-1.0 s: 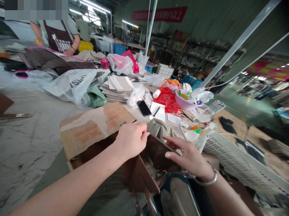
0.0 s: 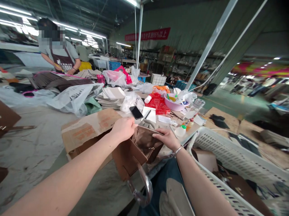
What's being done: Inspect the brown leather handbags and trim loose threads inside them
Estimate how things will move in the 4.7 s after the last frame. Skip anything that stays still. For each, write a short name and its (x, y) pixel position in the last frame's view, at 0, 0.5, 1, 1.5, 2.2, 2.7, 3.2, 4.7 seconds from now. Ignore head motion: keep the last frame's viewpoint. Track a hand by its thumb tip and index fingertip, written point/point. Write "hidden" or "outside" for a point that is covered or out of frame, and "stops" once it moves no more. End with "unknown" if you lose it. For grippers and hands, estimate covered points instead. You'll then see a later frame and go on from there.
brown leather handbag: (137, 150) (141, 148) (142, 148) (141, 150) (139, 150) (140, 150) (139, 150) (142, 153)
left hand: (136, 124)/(133, 127) (138, 124)/(135, 127) (137, 125)/(133, 128) (134, 125)/(131, 128) (135, 125)/(132, 129) (135, 125)/(133, 129) (135, 125)/(132, 129) (133, 126)/(132, 118)
right hand: (154, 135)/(152, 133) (154, 133)/(153, 131) (155, 132)/(153, 133) (149, 135)/(150, 134) (145, 144)/(147, 133) (141, 132)/(145, 133) (145, 127)/(147, 134) (146, 129)/(147, 132)

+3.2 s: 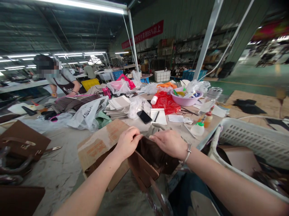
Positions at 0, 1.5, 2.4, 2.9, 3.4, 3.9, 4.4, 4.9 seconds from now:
brown leather handbag: (150, 163) (155, 165) (154, 162) (154, 161) (154, 162) (155, 161) (155, 161) (152, 161)
left hand: (142, 135)/(139, 140) (139, 138)/(136, 128) (142, 136)/(142, 137) (142, 140)/(140, 129) (141, 137)/(143, 137) (141, 134)/(140, 137) (141, 134)/(140, 137) (139, 138)/(138, 128)
right hand: (152, 136)/(157, 143) (154, 137)/(156, 140) (149, 134)/(151, 138) (150, 132)/(153, 137) (150, 134)/(153, 138) (150, 134)/(153, 137) (147, 134)/(147, 134) (148, 132)/(148, 134)

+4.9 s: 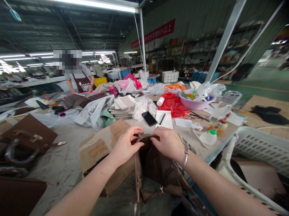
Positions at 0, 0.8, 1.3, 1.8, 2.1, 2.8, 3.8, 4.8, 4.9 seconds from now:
brown leather handbag: (156, 172) (158, 171) (157, 171) (157, 171) (156, 170) (156, 170) (156, 171) (131, 183) (128, 184)
left hand: (142, 143)/(142, 132) (144, 139)/(144, 140) (144, 138)/(144, 139) (144, 140)/(140, 133) (141, 144)/(145, 133) (144, 141)/(146, 140) (144, 139)/(146, 141) unknown
right hand: (153, 137)/(153, 139) (153, 138)/(153, 141) (151, 138)/(149, 136) (151, 137)/(149, 139) (151, 137)/(149, 139) (150, 138)/(148, 140) (149, 138)/(146, 141) (181, 172)/(173, 162) (183, 184)/(167, 177)

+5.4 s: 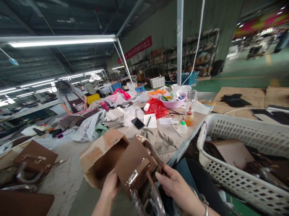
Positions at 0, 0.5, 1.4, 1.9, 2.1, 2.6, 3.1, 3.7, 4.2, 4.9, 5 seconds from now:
brown leather handbag: (138, 168) (131, 168) (119, 186) (119, 184) (118, 184) (120, 184) (122, 183) (124, 182) (125, 182) (121, 181) (121, 181)
left hand: (124, 168)/(124, 164) (129, 180)/(111, 159) (111, 187)/(109, 170) (106, 180)/(111, 179) (106, 180)/(114, 177) (111, 180)/(113, 179) (114, 188)/(118, 175) (113, 184)/(119, 177) (116, 185)/(120, 185) (114, 183)/(113, 167) (115, 182)/(110, 161)
right hand: (156, 172)/(151, 166) (144, 184)/(146, 164) (118, 180)/(114, 176) (123, 172)/(121, 177) (123, 174)/(122, 180) (122, 175)/(116, 179) (127, 175)/(125, 180) (128, 177)/(127, 182) (130, 177)/(129, 182) (121, 177)/(120, 183) (121, 177)/(119, 183)

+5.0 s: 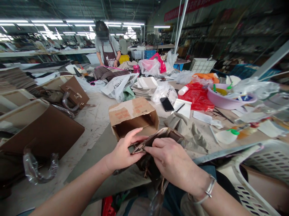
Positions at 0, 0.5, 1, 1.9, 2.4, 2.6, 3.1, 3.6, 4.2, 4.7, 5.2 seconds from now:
brown leather handbag: (152, 157) (152, 159) (155, 161) (158, 161) (159, 162) (158, 161) (160, 159) stops
left hand: (142, 153)/(144, 131) (145, 157)/(148, 145) (144, 151)/(149, 146) (145, 149)/(149, 145) (148, 149)/(149, 147) (150, 150)/(151, 147) (147, 145)/(148, 144) (149, 146)/(149, 146) (148, 142)/(147, 143) (150, 148)/(150, 148) (151, 149)/(151, 149)
right hand: (153, 154)/(148, 157) (154, 154)/(149, 159) (155, 148)/(157, 150) (160, 139)/(164, 144) (161, 139)/(164, 143) (161, 138)/(164, 142) (170, 142)/(175, 145) (171, 136)/(174, 139) (173, 142)/(177, 146) (173, 137)/(176, 141) (173, 136)/(176, 132)

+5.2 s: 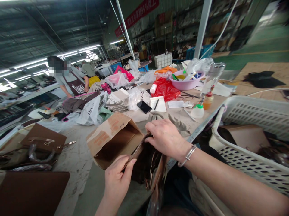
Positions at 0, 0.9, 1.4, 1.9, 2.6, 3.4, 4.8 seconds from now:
brown leather handbag: (145, 167) (144, 165) (147, 165) (146, 165) (149, 161) (148, 161) (147, 164)
grey-beige cloth: (169, 120) (169, 120) (169, 120) (169, 120) (169, 120) (169, 120) (148, 133)
left hand: (133, 162)/(134, 161) (126, 167)/(128, 160) (133, 156)/(132, 157) (143, 145)/(140, 146) (146, 137)/(145, 139) (148, 135)/(144, 141) (141, 138)/(140, 144)
right hand: (147, 139)/(148, 134) (146, 138)/(147, 139) (147, 139)/(149, 139) (147, 141)/(149, 136) (157, 144)/(151, 124) (168, 137)/(166, 121) (153, 132)/(152, 137)

